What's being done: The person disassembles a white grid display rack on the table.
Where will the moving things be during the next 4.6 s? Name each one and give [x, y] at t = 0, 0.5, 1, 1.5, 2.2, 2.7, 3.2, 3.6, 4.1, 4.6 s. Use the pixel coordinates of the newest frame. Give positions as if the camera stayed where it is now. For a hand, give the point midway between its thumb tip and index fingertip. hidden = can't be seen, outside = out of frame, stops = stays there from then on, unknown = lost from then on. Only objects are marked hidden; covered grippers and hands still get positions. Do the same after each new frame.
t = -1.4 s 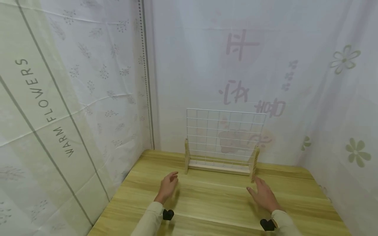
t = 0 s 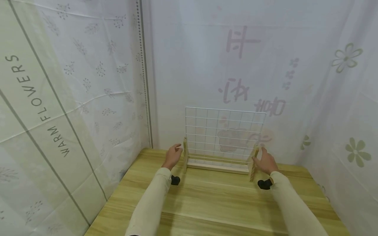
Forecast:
white wire grid panel: [223, 137] [223, 137] [223, 138] [222, 138] [217, 141] [213, 144] [210, 147] [207, 149] [203, 150] [201, 152]
wooden rack stand: [219, 166] [219, 166] [219, 166] [217, 166] [213, 169] [211, 171] [208, 175] [205, 176] [203, 178] [201, 179]
left hand: [178, 146] [181, 140] [182, 140] [180, 141] [175, 149] [172, 155] [170, 162] [167, 166] [166, 171] [165, 175]
right hand: [255, 153] [255, 148] [255, 147] [254, 146] [248, 144] [244, 143] [239, 142] [235, 141] [230, 140] [226, 141]

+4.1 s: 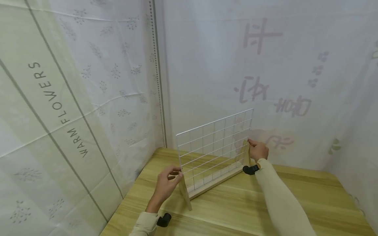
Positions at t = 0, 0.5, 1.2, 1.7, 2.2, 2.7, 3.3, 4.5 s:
white wire grid panel: [217, 152] [215, 153] [214, 155] [214, 155] [214, 155] [214, 155] [214, 153] [213, 145]
right hand: [246, 142] [242, 143] [229, 154] [221, 155] [220, 154] [221, 154] [221, 153] [221, 145]

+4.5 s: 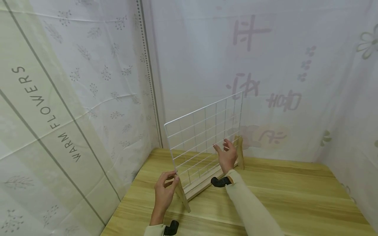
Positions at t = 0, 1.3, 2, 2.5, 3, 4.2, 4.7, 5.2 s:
white wire grid panel: [208, 142] [207, 129] [218, 119] [230, 123] [240, 138] [258, 177] [262, 184] [265, 187]
right hand: [216, 142] [217, 129] [225, 122] [241, 129] [252, 139] [270, 168] [272, 176] [275, 180]

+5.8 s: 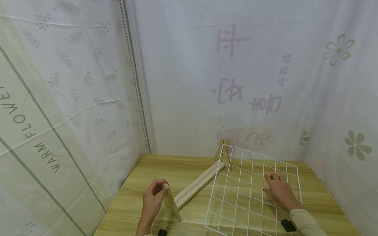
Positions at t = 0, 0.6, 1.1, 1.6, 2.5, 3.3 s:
left hand: [164, 186] [166, 191] [170, 195] [177, 199] [189, 205] [190, 206]
right hand: [261, 184] [258, 185] [255, 186] [252, 187] stops

